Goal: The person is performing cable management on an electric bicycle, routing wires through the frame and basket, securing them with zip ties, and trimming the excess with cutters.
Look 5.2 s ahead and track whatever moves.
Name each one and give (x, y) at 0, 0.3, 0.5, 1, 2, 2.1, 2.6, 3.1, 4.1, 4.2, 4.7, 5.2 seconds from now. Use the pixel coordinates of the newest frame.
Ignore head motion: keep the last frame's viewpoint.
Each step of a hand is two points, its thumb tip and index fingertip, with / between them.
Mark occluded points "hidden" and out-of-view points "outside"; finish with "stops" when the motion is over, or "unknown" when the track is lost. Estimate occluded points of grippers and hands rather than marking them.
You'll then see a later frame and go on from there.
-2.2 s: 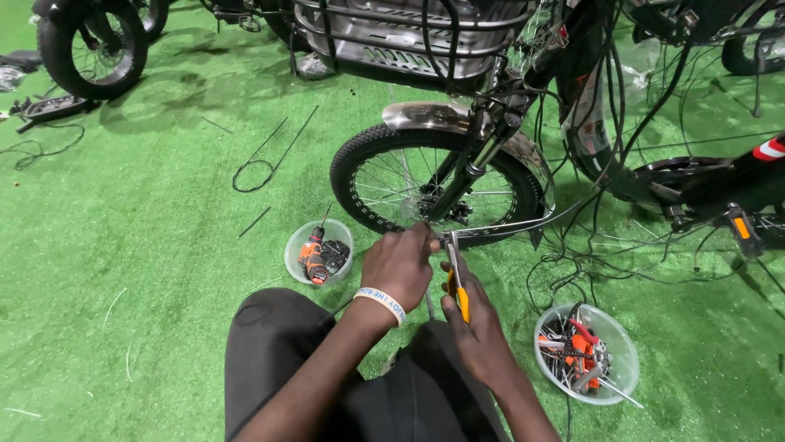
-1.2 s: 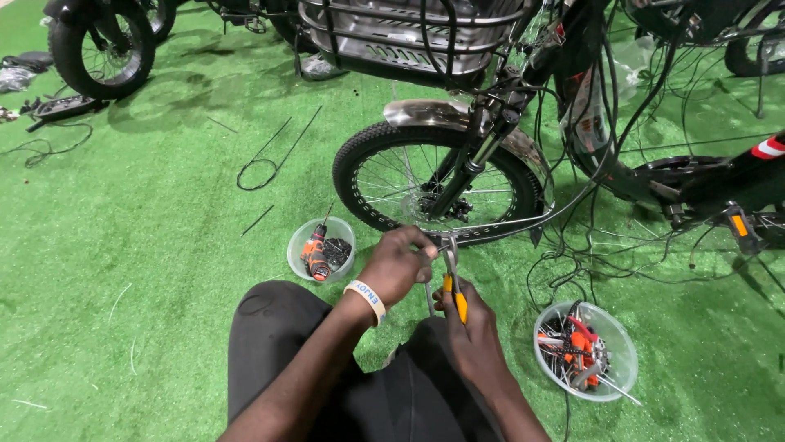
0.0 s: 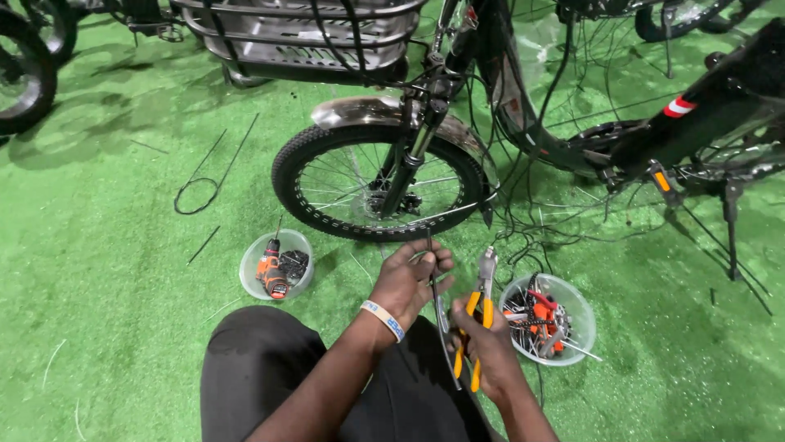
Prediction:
yellow-handled cable cutters: (478, 307) (536, 331) (622, 361) (591, 336) (615, 331) (636, 338) (678, 343) hidden hidden hidden (703, 347) (703, 347)
clear plastic tub of hand tools: (548, 319) (548, 319) (548, 319) (548, 319) (588, 331) (605, 333) (647, 344) (641, 334) (651, 332) stops
black brake cable housing: (434, 285) (493, 284) (550, 284) (525, 311) hidden hidden hidden hidden (457, 281) (456, 268) (470, 238) (487, 228)
left hand: (432, 255)/(435, 244) (487, 261)/(489, 249) (522, 236)/(530, 236) (535, 266)/(538, 270) (545, 310)/(542, 314) (561, 304)/(559, 309) (601, 322)/(594, 323) (606, 317)/(598, 317) (433, 252)/(441, 251) (436, 245)/(439, 240) (423, 222)/(442, 217) (472, 245)/(476, 236)
right hand: (457, 309)/(458, 305) (515, 332)/(516, 321) (606, 342)/(607, 338) (604, 335)/(611, 328) (650, 331)/(650, 340) (672, 336)/(673, 346) (689, 310)/(693, 318) (635, 269)/(651, 274) (484, 289)/(486, 296) (488, 275)/(494, 285) (519, 250)/(519, 256) (667, 300)/(660, 303)

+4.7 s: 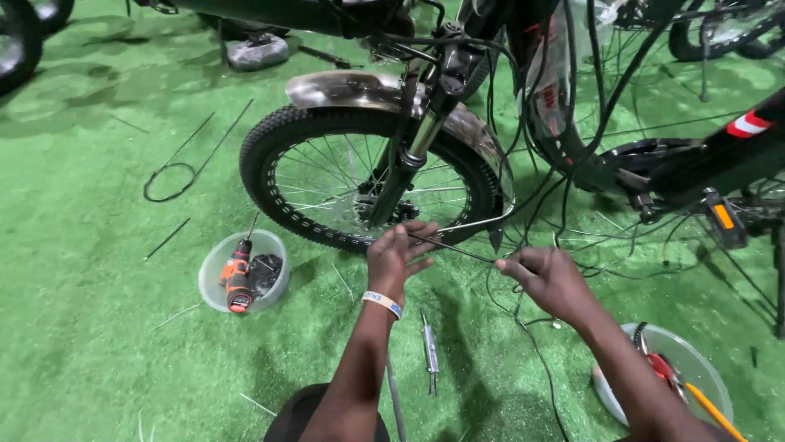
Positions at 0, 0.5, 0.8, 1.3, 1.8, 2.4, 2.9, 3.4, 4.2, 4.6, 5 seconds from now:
black brake cable housing: (454, 249) (477, 240) (513, 250) (554, 338) (554, 338) outside outside outside hidden hidden hidden
left hand: (400, 227)/(422, 224) (456, 257)/(462, 248) (548, 293)/(550, 285) (636, 363)/(617, 343) (632, 381)/(633, 347) outside outside unknown
right hand: (506, 268)/(506, 275) (673, 340)/(665, 342) (776, 370)/(764, 376) (779, 413)/(767, 414) outside outside unknown

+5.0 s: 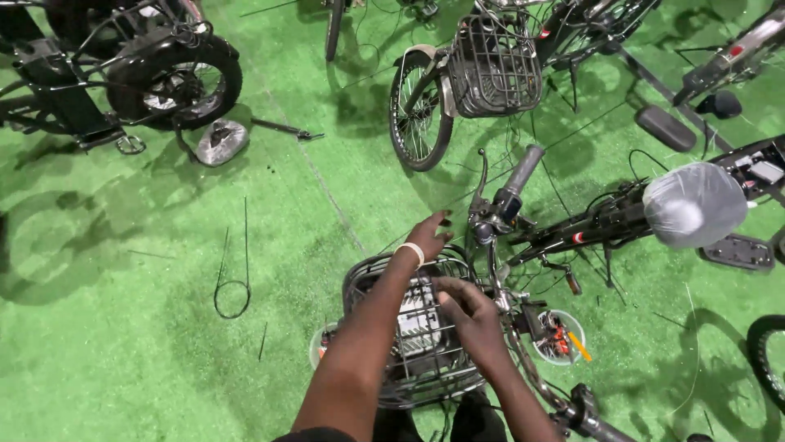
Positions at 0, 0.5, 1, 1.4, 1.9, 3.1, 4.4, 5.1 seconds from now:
black brake cable housing: hidden hidden hidden hidden hidden (446, 245) (450, 267) (445, 246)
thin silver brake wire: (439, 252) (408, 209) (442, 270) (437, 259) (427, 278) (447, 202) (445, 191) (464, 194)
left hand: (447, 233)/(445, 211) (390, 234)/(401, 220) (251, 222)/(256, 212) (361, 258)/(358, 216) (344, 234)/(353, 226) (454, 240)/(454, 235) (449, 273)/(454, 260) (447, 251)/(448, 235)
right hand: (443, 297)/(439, 281) (367, 308)/(370, 286) (599, 297)/(579, 294) (491, 279)/(473, 283) (524, 365)/(509, 375) (449, 170)/(443, 162) (444, 217)/(441, 211) (447, 223)/(453, 231)

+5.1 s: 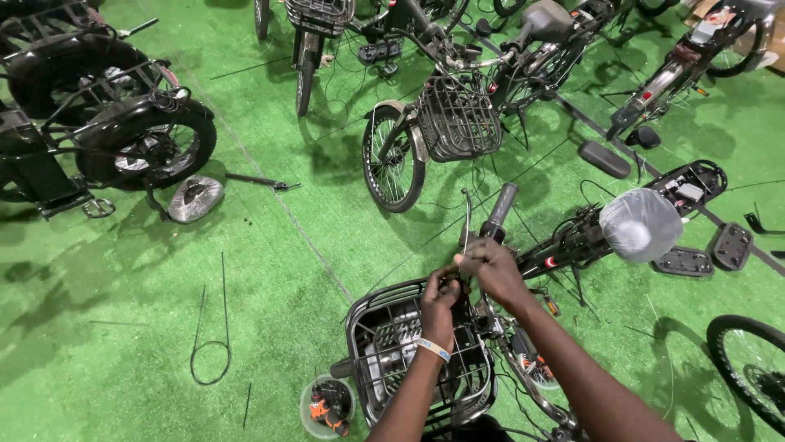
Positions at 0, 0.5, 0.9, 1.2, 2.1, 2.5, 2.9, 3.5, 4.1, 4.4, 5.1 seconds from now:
black brake cable housing: (449, 282) (451, 278) (452, 276) (454, 283) (451, 281) (451, 280) (455, 281) (464, 278) (465, 278) (463, 279) (449, 280)
thin silver brake wire: (466, 233) (454, 238) (450, 230) (453, 223) (466, 224) (461, 224) (491, 202) (522, 206) (510, 211) (491, 232) (457, 268)
left hand: (454, 285)/(454, 271) (460, 283)/(459, 266) (460, 280)/(462, 263) (463, 284)/(465, 267) (457, 283)/(462, 268) (461, 282)/(467, 269) (462, 281)/(468, 268) (468, 283)/(473, 268) (469, 282)/(475, 268) (468, 284)/(473, 270) (452, 281)/(455, 267)
right hand: (456, 259)/(462, 266) (453, 255)/(455, 254) (459, 246)/(462, 247) (461, 233)/(465, 235) (461, 244)/(464, 248) (467, 245)/(467, 247) (479, 236)/(479, 239) (503, 221)/(502, 236) (493, 236)/(491, 257) (489, 235)/(487, 253) (460, 261)/(458, 260)

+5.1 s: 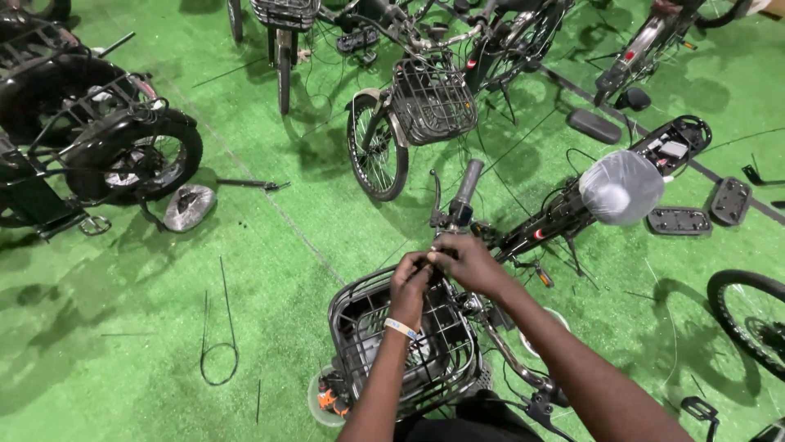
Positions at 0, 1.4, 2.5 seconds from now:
thin silver brake wire: (433, 252) (432, 230) (437, 236)
left hand: (429, 265)/(431, 250) (430, 237)/(433, 232) (434, 236)/(435, 232)
right hand: (434, 244)/(433, 243) (535, 323)/(526, 320) (448, 205)/(463, 187)

